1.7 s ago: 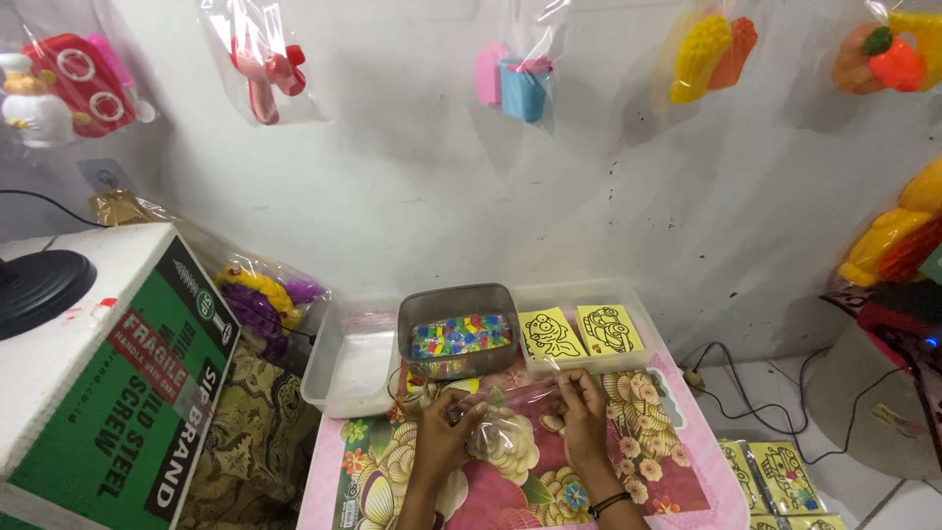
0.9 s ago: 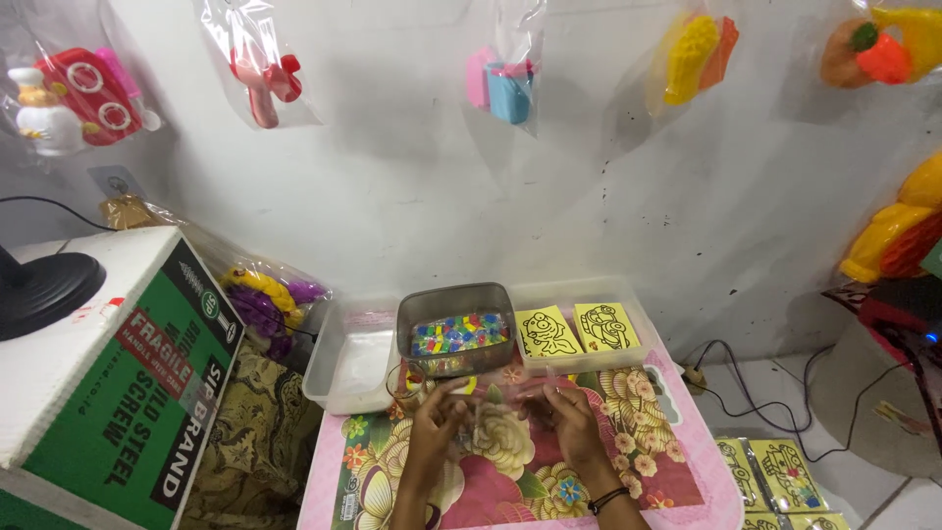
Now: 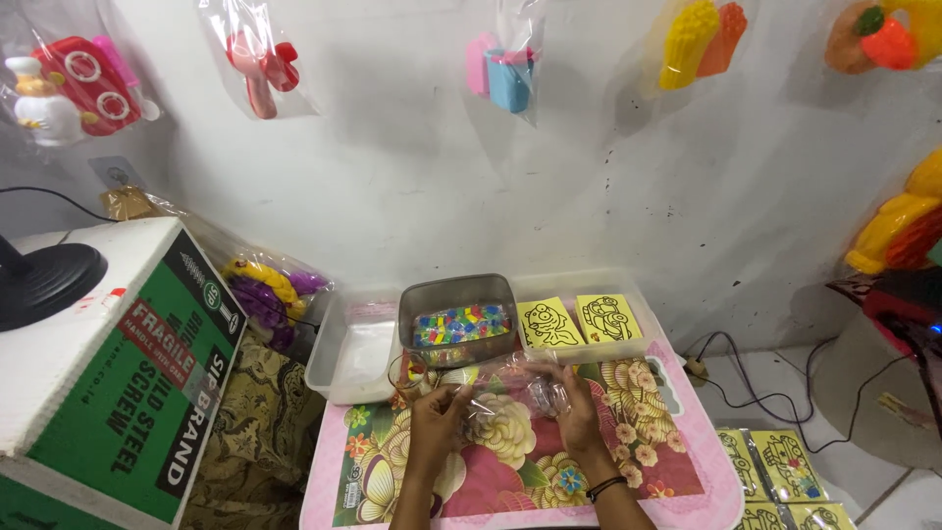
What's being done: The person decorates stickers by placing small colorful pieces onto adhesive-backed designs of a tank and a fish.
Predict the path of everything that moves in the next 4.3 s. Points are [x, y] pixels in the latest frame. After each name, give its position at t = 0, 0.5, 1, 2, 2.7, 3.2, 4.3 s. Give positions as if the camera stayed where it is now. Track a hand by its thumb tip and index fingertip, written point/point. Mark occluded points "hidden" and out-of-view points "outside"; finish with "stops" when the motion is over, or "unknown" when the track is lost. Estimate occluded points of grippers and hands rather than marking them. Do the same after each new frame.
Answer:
yellow fish picture card: [546, 324] [546, 324] [546, 324] [546, 324] [546, 324] [545, 316] [553, 285]
right hand: [572, 365]/[529, 367] [569, 366]/[536, 360] [542, 391]/[541, 392] [564, 308]/[560, 290] [561, 314]/[568, 311] [556, 315]/[568, 315] [575, 294]/[576, 287]

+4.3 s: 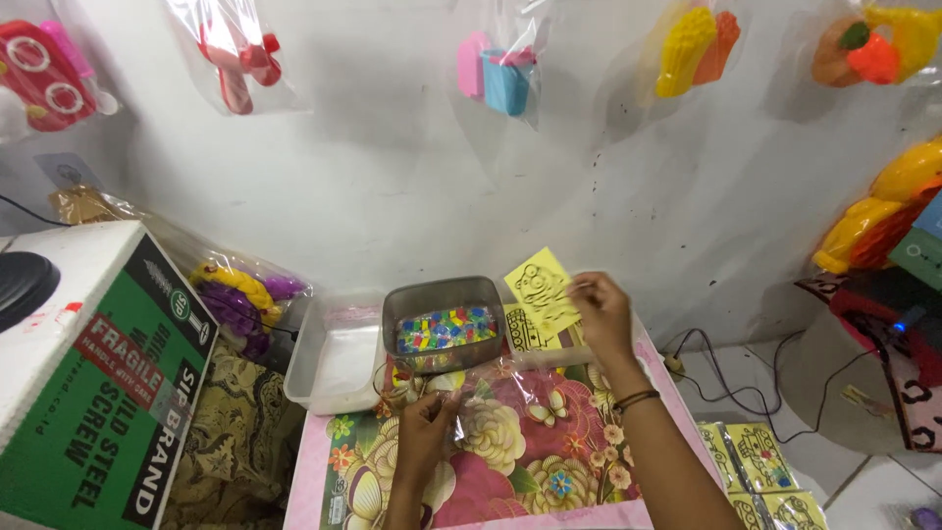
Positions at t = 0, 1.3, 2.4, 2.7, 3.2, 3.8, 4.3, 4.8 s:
clear plastic sleeve bag: [495, 397] [496, 398] [518, 406] [520, 405] [520, 405] [530, 410] [528, 400] [528, 400]
yellow fish picture card: [543, 290] [578, 389] [555, 404] [537, 403] [535, 407] [517, 412] [513, 401] [510, 403]
left hand: [456, 395]/[458, 416] [461, 397]/[464, 417] [474, 410]/[476, 401] [473, 413]/[475, 402] [475, 411]/[476, 404] [485, 421]/[481, 403] stops
right hand: [564, 298]/[566, 291] [602, 373]/[603, 367] [565, 392]/[576, 361] [567, 395]/[572, 357] [558, 405]/[571, 356] [562, 407]/[567, 363] stops

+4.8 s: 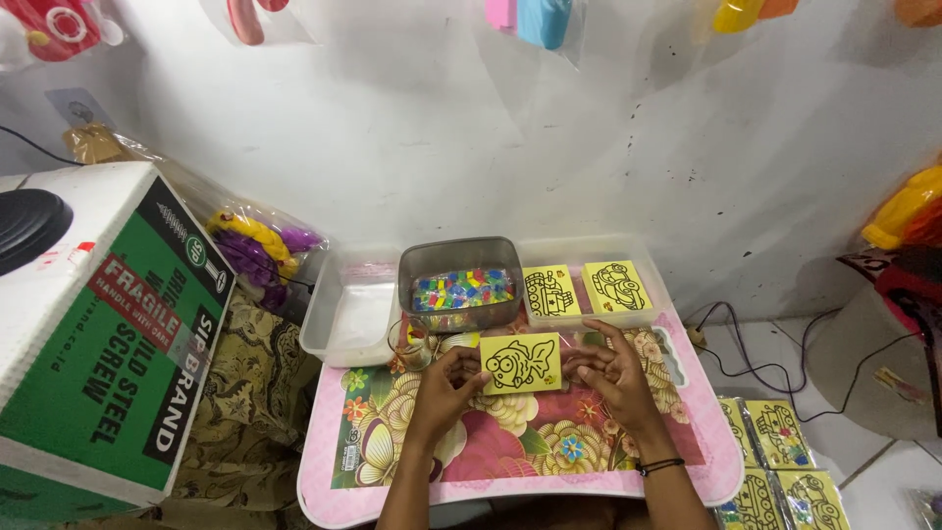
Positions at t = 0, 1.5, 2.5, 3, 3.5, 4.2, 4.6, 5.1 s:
clear plastic sleeve bag: [537, 362] [517, 358] [512, 363] [514, 359] [513, 356] [516, 362] [516, 372] [514, 373]
yellow fish picture card: [520, 364] [496, 359] [498, 362] [498, 360] [494, 358] [492, 365] [497, 374] [499, 376]
strip of small colorful pieces: hidden hidden hidden [434, 313] [524, 297] [560, 360] [544, 368] [512, 361]
right hand: [579, 370]/[585, 323] [596, 344]/[603, 317] [433, 303]/[458, 319] [442, 327]/[441, 305] [539, 299]/[534, 293] [578, 362]/[579, 339] [548, 359]/[557, 347] [523, 365]/[539, 364]

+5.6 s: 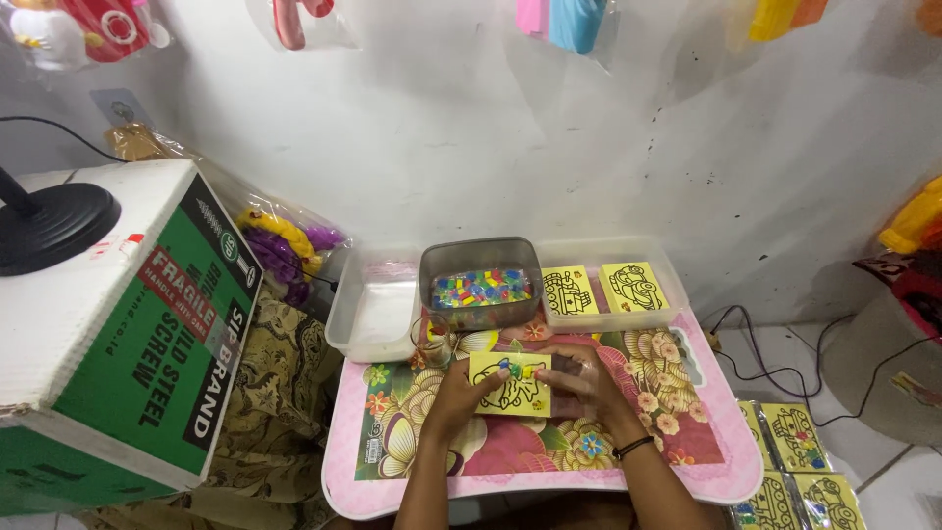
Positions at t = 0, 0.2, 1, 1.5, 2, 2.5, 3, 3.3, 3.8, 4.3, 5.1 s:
clear plastic sleeve bag: [528, 383] [534, 384] [536, 388] [537, 388] [538, 388] [540, 389] [539, 388] [541, 388] [540, 383] [524, 361] [522, 361]
yellow fish picture card: [511, 384] [515, 384] [516, 389] [519, 390] [520, 389] [522, 392] [522, 391] [523, 389] [522, 386] [508, 366] [507, 365]
strip of small colorful pieces: [518, 368] [516, 368] [513, 367] [514, 365] [516, 364] [515, 365] [514, 364] [512, 363] [512, 359] [490, 345] [487, 344]
left hand: [505, 374]/[504, 368] [505, 376]/[506, 372] [508, 373]/[511, 376] [501, 368]/[509, 381] [501, 369]/[511, 382] [502, 367]/[507, 388] [499, 367]/[509, 382] [500, 365]/[512, 378] [500, 364]/[509, 379] [482, 349]/[495, 366] [478, 348]/[494, 362]
right hand: [542, 374]/[534, 356] [537, 373]/[537, 368] [533, 378]/[532, 375] [531, 374]/[541, 376] [533, 371]/[533, 369] [531, 372]/[536, 374] [532, 372]/[537, 373] [534, 366]/[533, 365] [541, 361]/[541, 368] [600, 334]/[580, 341] [572, 341]/[554, 342]

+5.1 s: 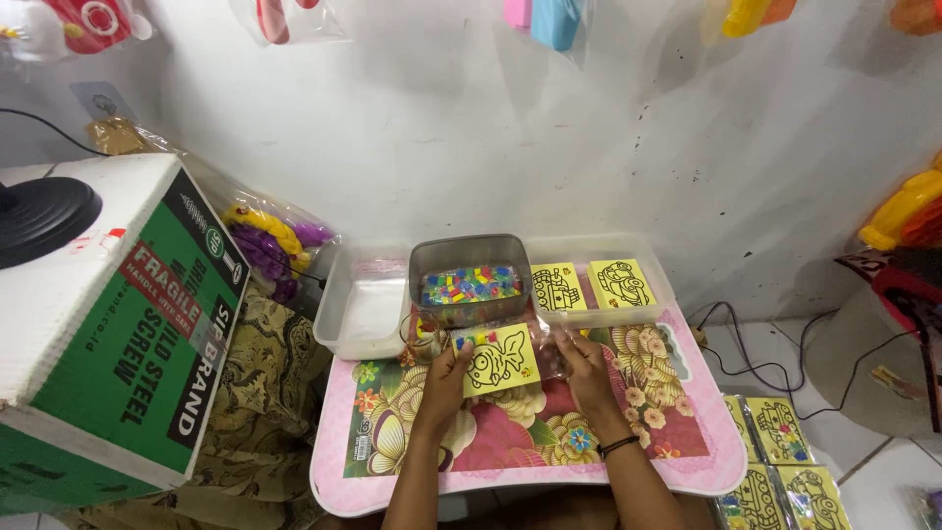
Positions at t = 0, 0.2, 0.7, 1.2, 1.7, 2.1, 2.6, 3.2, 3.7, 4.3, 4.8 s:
clear plastic sleeve bag: [512, 356] [512, 357] [512, 357] [516, 353] [510, 353] [535, 348] stops
yellow fish picture card: [497, 361] [498, 361] [499, 360] [496, 358] [494, 357] [522, 341] [518, 343] stops
left hand: [468, 344]/[484, 358] [469, 343]/[484, 359] [469, 343]/[485, 355] [468, 343]/[485, 353] [464, 342]/[482, 350] [469, 358]/[476, 341] [470, 368]/[475, 351] [464, 365]/[470, 351] [465, 361]/[473, 350] [468, 359]/[472, 345] [466, 357]/[470, 342]
right hand: [562, 336]/[544, 338] [561, 333]/[548, 348] [563, 331]/[551, 344] [593, 328]/[577, 331] [586, 329]/[579, 347] [437, 353]/[417, 329] [439, 357]/[425, 338] [433, 350]/[414, 344] [429, 350]/[413, 344] stops

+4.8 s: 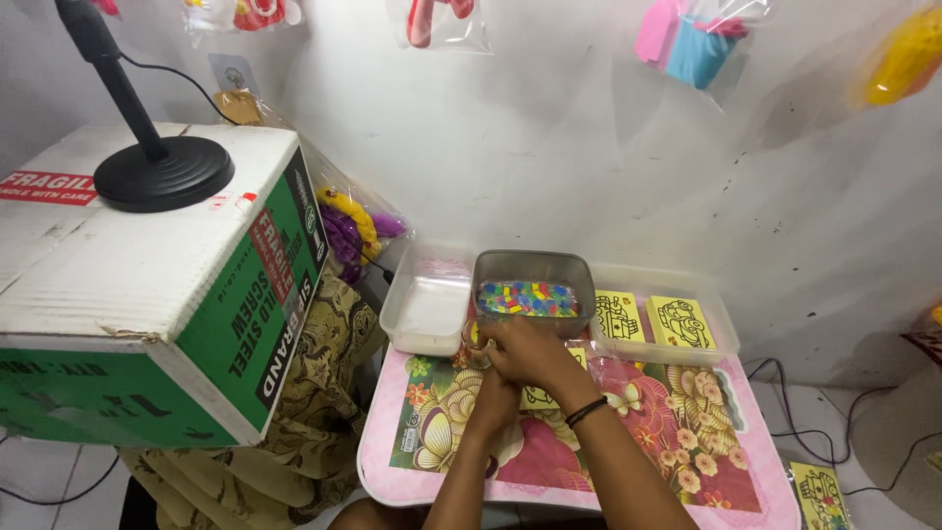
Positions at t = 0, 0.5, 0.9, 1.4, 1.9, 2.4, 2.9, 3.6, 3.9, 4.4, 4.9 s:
clear plastic sleeve bag: [589, 370] [557, 382] [561, 375] [568, 377] [571, 377] stops
yellow fish picture card: [571, 364] [548, 383] [544, 376] [550, 377] [554, 377] stops
thin small stick: hidden [531, 341] [655, 361] hidden hidden hidden hidden [681, 390] [683, 395] [654, 388] [591, 378]
left hand: [521, 369]/[526, 355] [528, 359]/[530, 376] [523, 357]/[531, 374] [529, 357]/[538, 376] stops
right hand: [492, 352]/[484, 344] [539, 344]/[537, 340] [660, 366]/[666, 360] [655, 382]/[661, 374] [651, 390]/[656, 384] [650, 388]/[655, 385] [651, 389]/[657, 387] [675, 390]/[672, 390] [671, 393]/[672, 391] [655, 390]/[646, 389] [596, 392]/[591, 361]

